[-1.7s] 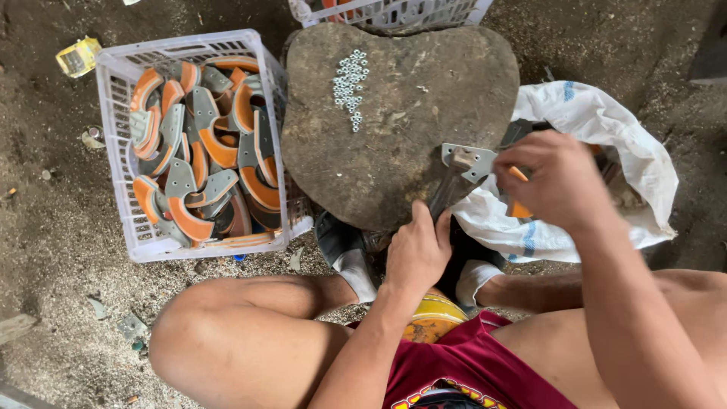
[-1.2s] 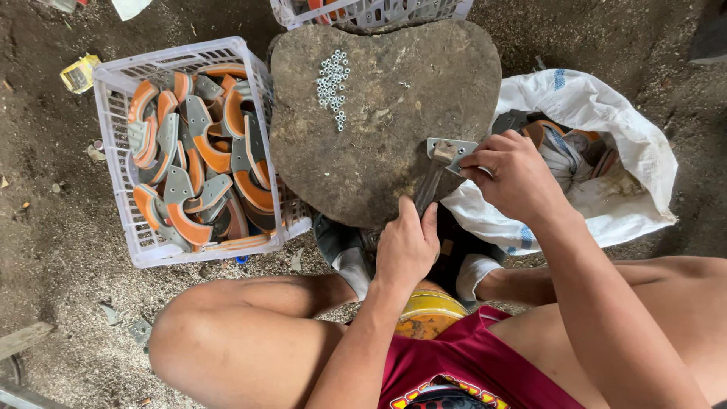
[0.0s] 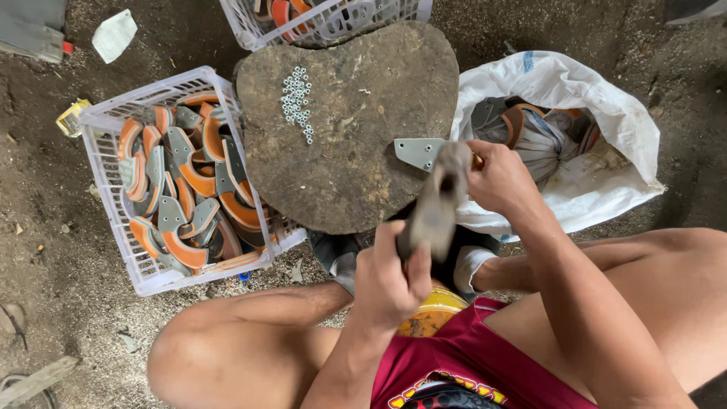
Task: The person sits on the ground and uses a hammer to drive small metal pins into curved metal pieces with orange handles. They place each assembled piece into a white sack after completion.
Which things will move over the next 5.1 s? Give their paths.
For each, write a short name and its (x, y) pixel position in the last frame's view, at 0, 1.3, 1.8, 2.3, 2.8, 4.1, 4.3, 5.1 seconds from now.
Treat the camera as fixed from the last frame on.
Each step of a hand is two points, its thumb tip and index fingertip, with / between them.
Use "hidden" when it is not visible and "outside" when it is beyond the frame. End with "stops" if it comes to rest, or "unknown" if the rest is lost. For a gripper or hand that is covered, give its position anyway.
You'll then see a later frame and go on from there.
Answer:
hammer: (436, 204) (413, 186) (411, 185) (409, 187) (410, 186) (400, 179) (394, 176) (394, 163)
left hand: (420, 246)/(408, 238) (412, 217)/(393, 227) (409, 215)/(393, 226) (406, 216)/(391, 227) (406, 219)/(390, 227) (403, 216)/(384, 225) (395, 226)/(383, 220) (399, 199)/(381, 206)
right hand: (457, 161)/(459, 149) (399, 124)/(392, 113) (310, 114)/(305, 113) (406, 144)/(399, 139) (413, 146)/(400, 141) (446, 165)/(454, 160) (447, 161)/(457, 151) (447, 160)/(457, 150)

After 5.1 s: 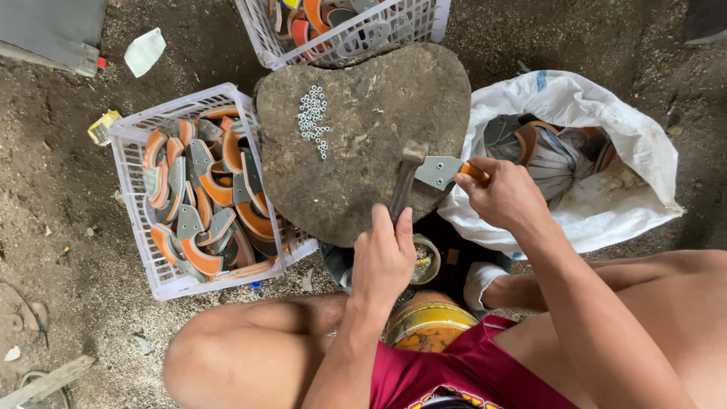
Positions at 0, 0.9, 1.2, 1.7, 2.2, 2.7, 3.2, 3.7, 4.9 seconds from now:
hammer: (406, 178) (385, 197) (381, 194) (381, 196) (379, 194) (383, 198) (408, 195) stops
curved metal piece with orange handle: (457, 170) (458, 71) hidden hidden hidden hidden hidden hidden hidden
curved metal piece with red-orange handle: hidden hidden hidden hidden hidden (499, 172) (455, 184) (458, 178) (440, 177)
left hand: (409, 213)/(392, 220) (390, 227)/(383, 237) (387, 222)/(377, 232) (385, 223)/(380, 229) (387, 221)/(381, 232) (388, 225)/(382, 235) (407, 222)/(394, 230) stops
right hand: (457, 176)/(468, 166) (471, 79)/(470, 80) outside (578, 155)/(616, 138) (574, 169)/(596, 164) (492, 209)/(491, 186) (482, 209)/(456, 199) (502, 205)/(456, 191) (399, 124)/(398, 113)

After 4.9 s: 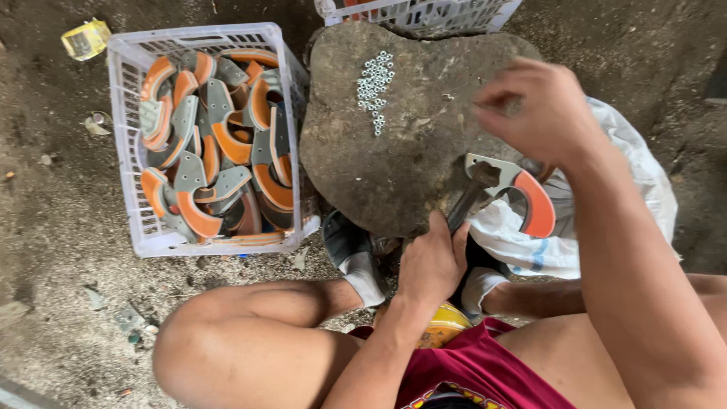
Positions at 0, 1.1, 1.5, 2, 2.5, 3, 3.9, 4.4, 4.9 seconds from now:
hammer: (473, 193) (470, 192) (481, 193) (495, 188) (471, 186) (473, 190) (468, 193) stops
left hand: (464, 225)/(441, 231) (468, 226)/(445, 228) (480, 228)/(456, 231) (490, 223)/(469, 228) (471, 220)/(447, 221) (465, 228)/(442, 232) (460, 229)/(438, 236) (459, 226)/(434, 230) (460, 228)/(434, 229)
right hand: (486, 115)/(485, 102) (512, 180)/(512, 161) (526, 182)/(527, 183) (533, 180)/(533, 186) (532, 185)/(532, 185) (441, 102)/(437, 95) (456, 70)/(460, 67) (503, 193)/(500, 181) (502, 193)/(498, 182)

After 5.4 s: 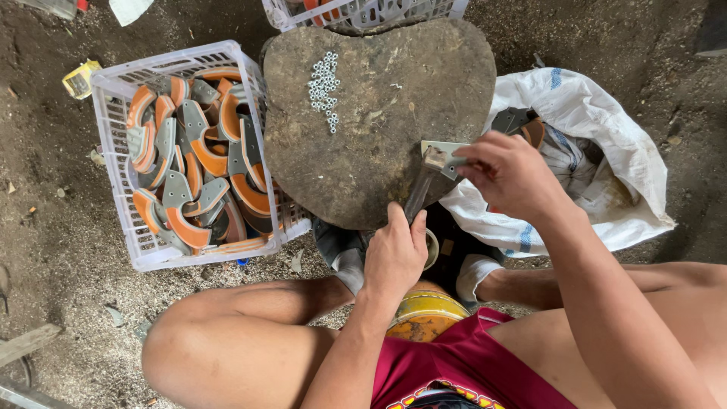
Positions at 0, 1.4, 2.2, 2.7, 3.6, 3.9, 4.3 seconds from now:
hammer: (425, 178) (437, 182) (434, 175) (440, 173) stops
curved metal piece with red-orange handle: (466, 159) (481, 160) (473, 145) (450, 149) stops
left hand: (423, 214)/(400, 215) (435, 218)/(417, 223) (433, 209)/(410, 214) stops
right hand: (463, 172)/(461, 156) (482, 166)/(488, 166) (487, 154)/(490, 148) (337, 89)/(336, 76) (463, 142)/(436, 131) (473, 144)/(429, 131) (471, 143)/(428, 128)

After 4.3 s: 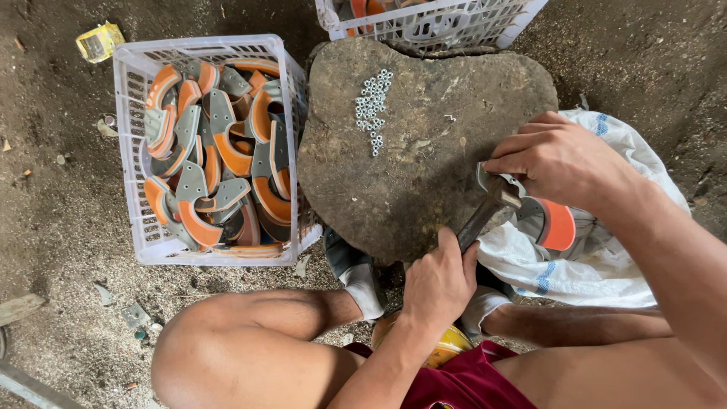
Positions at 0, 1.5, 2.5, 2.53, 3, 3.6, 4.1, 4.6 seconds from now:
hammer: (490, 208) (478, 228) (441, 208) (437, 207) (435, 204) (430, 201) (446, 204) (462, 214)
curved metal piece with red-orange handle: (540, 203) (582, 198) (602, 187) (609, 163) hidden hidden hidden hidden
curved metal piece with brown handle: hidden hidden hidden hidden hidden (579, 170) (611, 172) (520, 203)
left hand: (474, 246)/(453, 247) (494, 273)/(484, 261) (448, 242)/(429, 247) (444, 242)/(426, 246) (437, 238)/(423, 248) (438, 235)/(424, 246) (448, 240)/(428, 233) (455, 248)/(435, 241)
right hand: (526, 182)/(483, 160) (541, 188)/(542, 184) (557, 162)/(548, 175) (567, 138)/(554, 150) (648, 60)/(629, 48) (554, 199)/(558, 192) (639, 163)/(604, 169) (522, 189)/(534, 190)

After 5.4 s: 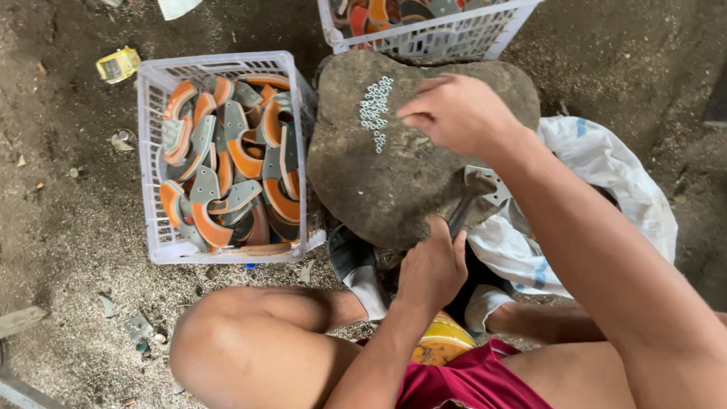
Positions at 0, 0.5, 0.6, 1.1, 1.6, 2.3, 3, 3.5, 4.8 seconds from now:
hammer: (468, 200) (463, 199) (463, 196) (466, 199) (466, 198) (467, 199) (506, 194) (495, 189) (464, 203)
left hand: (461, 233)/(437, 228) (456, 234)/(434, 230) (456, 232)/(436, 230) (460, 231)/(438, 229) (459, 232)/(436, 229) (467, 233)/(447, 231) (499, 238)/(478, 227) (487, 230)/(467, 227) (462, 233)/(440, 234)
right hand: (412, 123)/(407, 113) (423, 112)/(424, 105) (480, 139)/(480, 125) (508, 187)/(503, 173) (505, 188)/(500, 174) (515, 195)/(512, 197) (517, 195)/(518, 193) (517, 196)/(520, 192) (507, 190)/(514, 174)

